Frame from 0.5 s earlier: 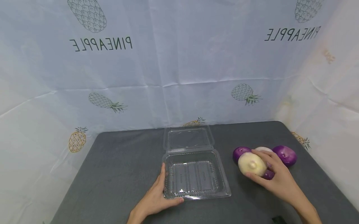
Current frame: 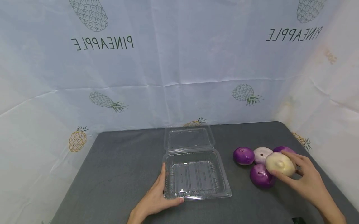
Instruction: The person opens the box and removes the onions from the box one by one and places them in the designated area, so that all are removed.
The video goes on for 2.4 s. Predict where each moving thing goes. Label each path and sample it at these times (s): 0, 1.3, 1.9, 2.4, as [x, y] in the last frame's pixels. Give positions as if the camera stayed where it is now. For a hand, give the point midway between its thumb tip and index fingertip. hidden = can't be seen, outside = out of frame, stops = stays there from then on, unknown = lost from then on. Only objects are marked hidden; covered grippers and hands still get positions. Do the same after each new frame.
pale yellow peeled onion: [280, 164] [286, 172] stops
right hand: [279, 164] [287, 170] stops

